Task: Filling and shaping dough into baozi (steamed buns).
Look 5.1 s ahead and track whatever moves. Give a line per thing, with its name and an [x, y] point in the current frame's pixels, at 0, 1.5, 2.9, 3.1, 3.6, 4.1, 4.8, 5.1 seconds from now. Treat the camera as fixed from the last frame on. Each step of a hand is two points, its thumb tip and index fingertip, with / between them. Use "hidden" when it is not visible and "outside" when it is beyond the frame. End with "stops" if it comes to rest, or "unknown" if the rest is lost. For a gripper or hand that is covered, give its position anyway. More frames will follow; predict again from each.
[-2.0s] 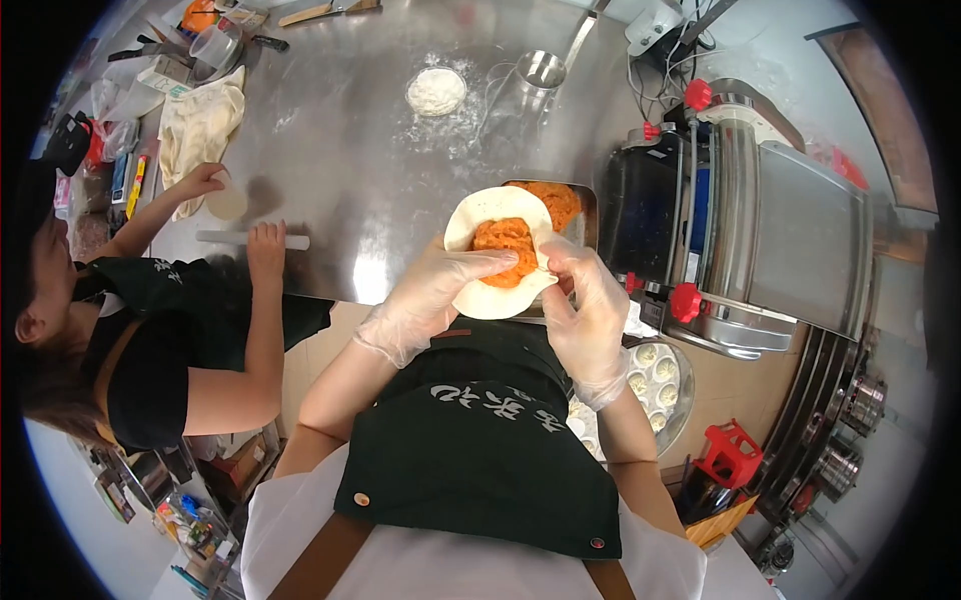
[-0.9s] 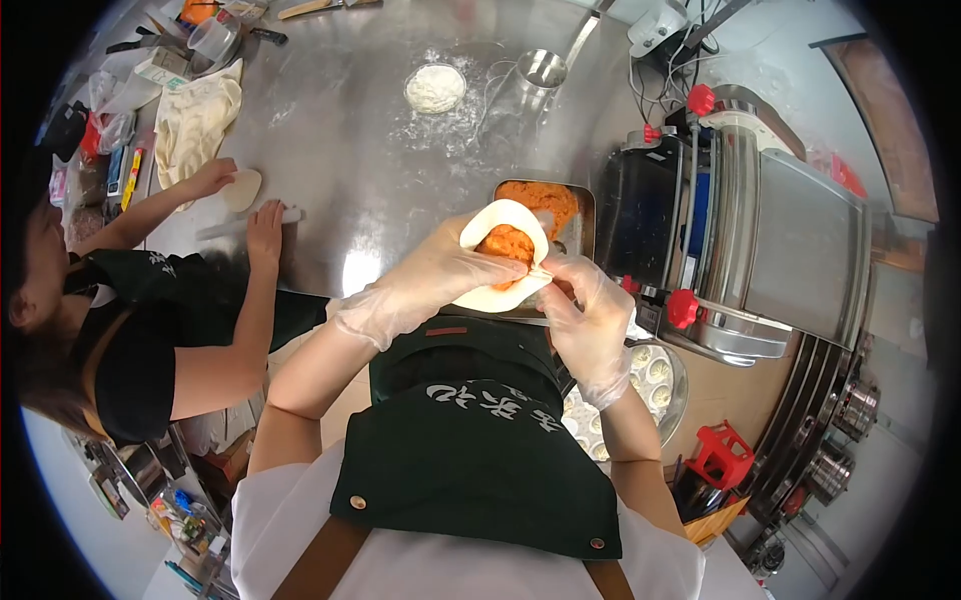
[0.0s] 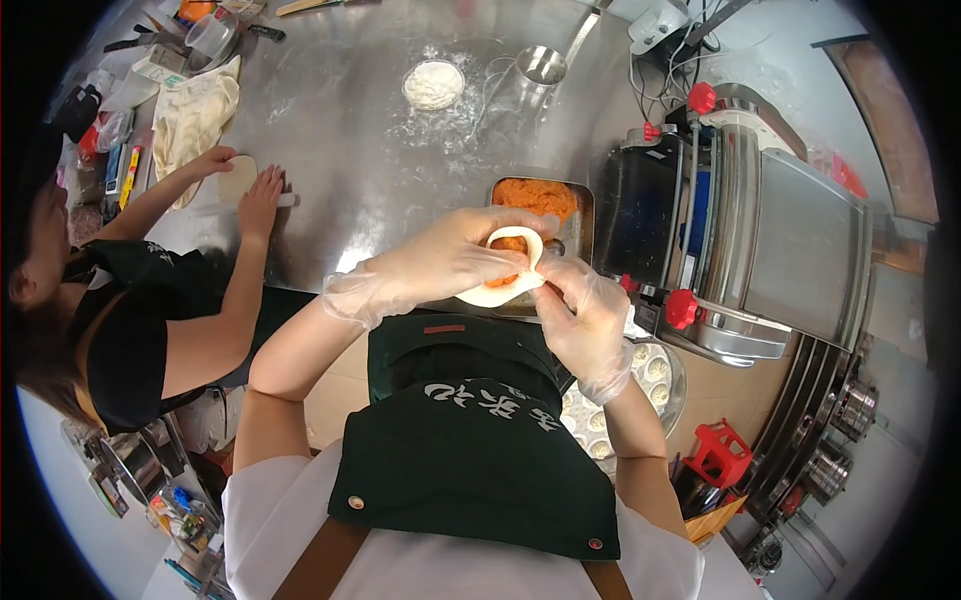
baozi with orange filling: [505, 265] [510, 253] [511, 252] [515, 251] [521, 243] [527, 253] [552, 275] [554, 313]
left hand: [527, 266]/[546, 235] [520, 259]/[538, 231] [520, 248]/[537, 212] [521, 253]/[539, 214] [527, 252]/[540, 206] [539, 248]/[551, 197] [561, 203]/[586, 255] [645, 274]/[594, 315]
right hand: [541, 281]/[543, 262] [527, 280]/[534, 262] [529, 269]/[539, 253] [530, 269]/[537, 255] [533, 264]/[541, 247] [539, 264]/[551, 252] [567, 314]/[576, 294] [587, 347]/[585, 339]

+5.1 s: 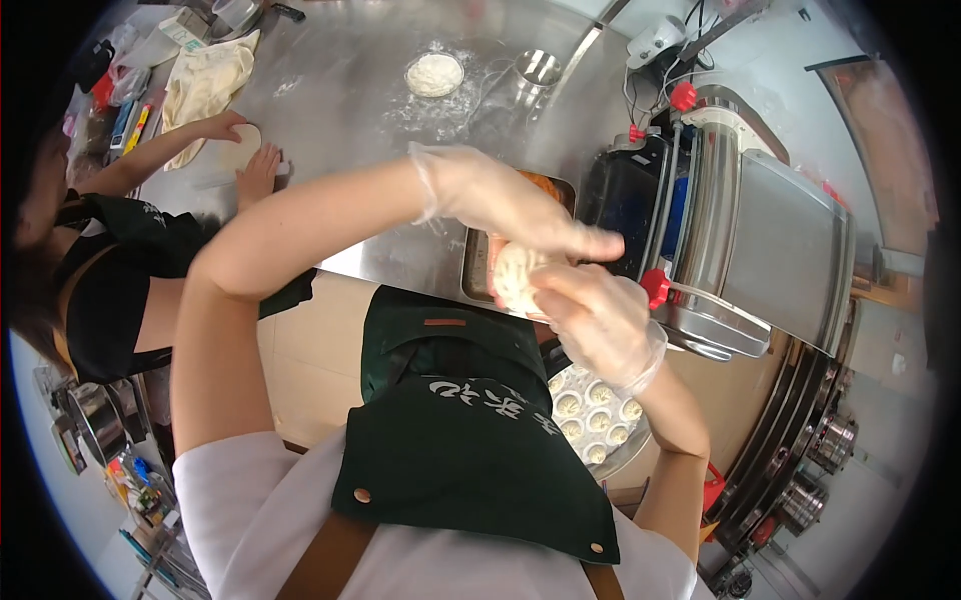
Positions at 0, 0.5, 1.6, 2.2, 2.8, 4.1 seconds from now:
baozi with orange filling: [518, 277] [549, 265] [403, 352] [408, 259] stops
left hand: [609, 235]/[561, 288] [508, 214]/[578, 240] [397, 300]/[431, 350] [367, 260]/[382, 225] [374, 270]/[383, 229] [378, 267]/[400, 233]
right hand: [551, 311]/[546, 294] [554, 301]/[573, 268] [409, 368]/[405, 359] [409, 284]/[452, 246] [431, 284]/[450, 238] [424, 277]/[435, 234]

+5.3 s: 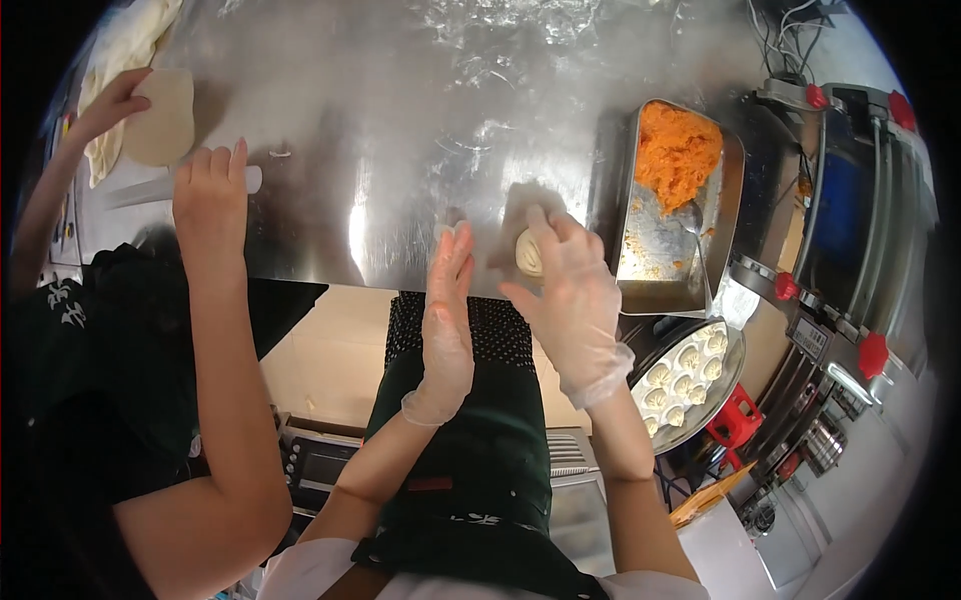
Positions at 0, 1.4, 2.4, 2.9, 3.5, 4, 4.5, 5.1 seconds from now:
baozi with orange filling: [533, 250] [594, 399] [592, 388] [583, 373] [597, 391] [575, 449] [556, 485] [542, 480]
metal steamer tray of buns: [679, 384] [679, 384] [660, 367] [649, 352] [662, 369] [648, 431] [620, 474] [612, 476]
empty metal steamer tray: hidden hidden hidden hidden hidden [680, 335] [680, 335] [656, 354]
left hand: [427, 314]/[445, 227] [600, 408]/[590, 398] [606, 375]/[602, 346] [555, 358]/[564, 351] [576, 374]/[580, 366] [577, 445]/[582, 426] [567, 482]/[569, 458] [567, 343]/[557, 334]
right hand: [518, 283]/[546, 214] [600, 406]/[616, 404] [599, 427]/[595, 418] [582, 411]/[579, 402] [587, 428]/[590, 422] [555, 485]/[558, 480] [531, 515]/[533, 512] [530, 516]/[533, 513]

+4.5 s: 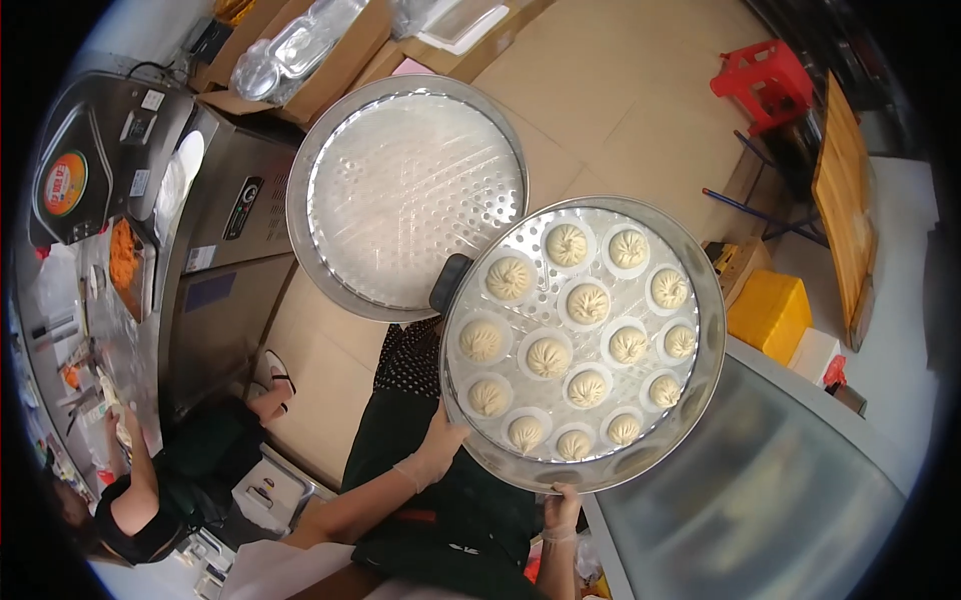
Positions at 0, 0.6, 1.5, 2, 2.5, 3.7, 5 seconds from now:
metal steamer tray of buns: [581, 343] [588, 353] [565, 342] [528, 412] [402, 280] hidden hidden
empty metal steamer tray: [408, 198] [406, 188] [568, 52] [709, 389] [600, 363] [482, 274] [459, 266]
left hand: [471, 428]/[469, 392] [373, 291]/[378, 291] [474, 148]/[489, 135] [541, 461]/[541, 459] [474, 478]/[477, 442] [349, 363]/[314, 332] [183, 322]/[133, 301]
right hand: [558, 486]/[565, 479] [541, 492]/[553, 484] [556, 478]/[564, 467] [553, 445]/[558, 438] [570, 430]/[570, 409] [712, 252]/[716, 250] [263, 241]/[286, 209]

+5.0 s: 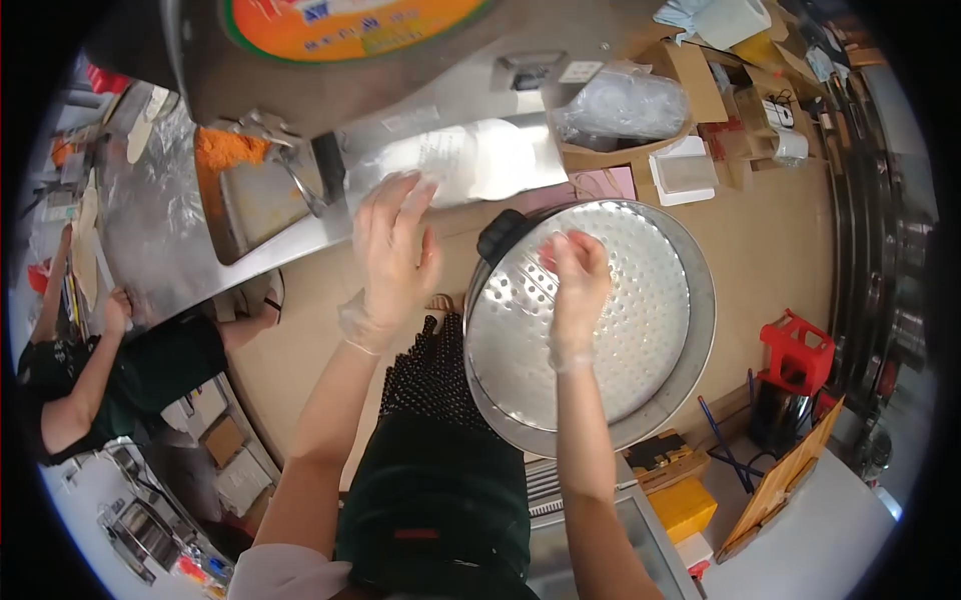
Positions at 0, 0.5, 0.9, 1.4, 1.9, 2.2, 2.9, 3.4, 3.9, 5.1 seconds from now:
stack of round white paper liners: [503, 157] [492, 171] [532, 175] [629, 314] [633, 335] [601, 319] [555, 280] [581, 273] [587, 278] [605, 286]
left hand: [437, 244]/[437, 195] [411, 219]/[405, 159] [418, 220]/[410, 162] [495, 276]/[562, 279] [613, 348]/[630, 341] [595, 326]/[600, 322] [537, 277]/[552, 281] [566, 271]/[579, 274] [575, 270]/[585, 274] [600, 280]/[610, 286]
right hand: [573, 254]/[582, 244] [492, 197]/[501, 202] [550, 202]/[549, 208] [646, 332]/[646, 330] [645, 351]/[643, 350] [625, 325]/[627, 324] [622, 243]/[620, 247] [609, 276]/[609, 276] [646, 272]/[645, 277] [632, 309]/[631, 313]

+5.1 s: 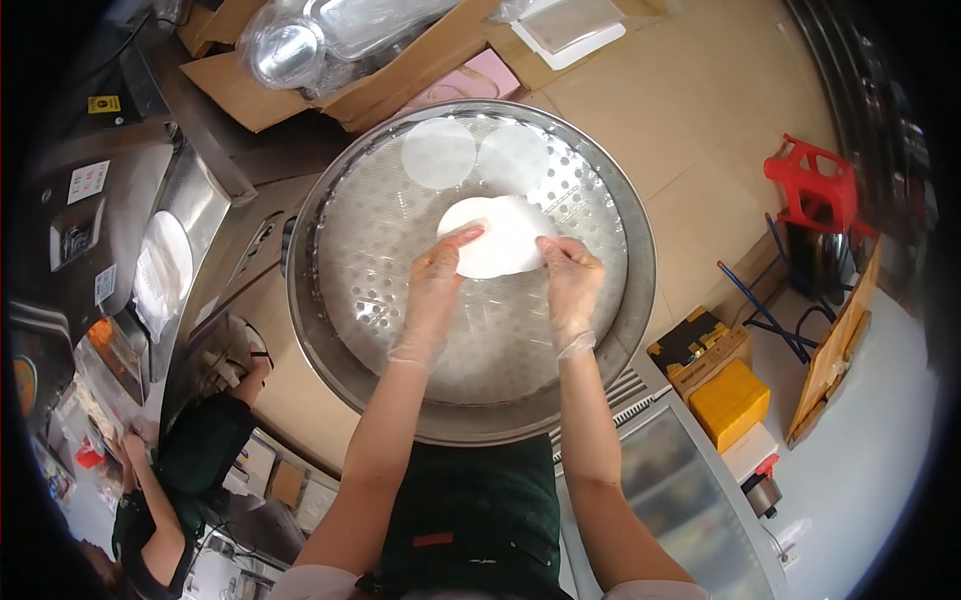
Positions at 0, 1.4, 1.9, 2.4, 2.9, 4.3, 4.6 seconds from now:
stack of round white paper liners: [475, 237] [482, 261] [482, 268] [479, 281] [475, 297] [435, 344] [430, 354]
round white paper liner: [521, 234] [562, 196] stops
left hand: [455, 238]/[482, 233] [443, 258]/[477, 253] [440, 264]/[476, 260] [436, 277]/[471, 272] [433, 293]/[468, 288] [388, 357]/[426, 335] [382, 371]/[422, 344]
right hand: [539, 243]/[541, 248] [603, 283]/[598, 288] [601, 290]/[597, 291] [572, 332]/[568, 337] [573, 331]/[567, 337] [559, 338]/[562, 339] [568, 341]/[567, 341]

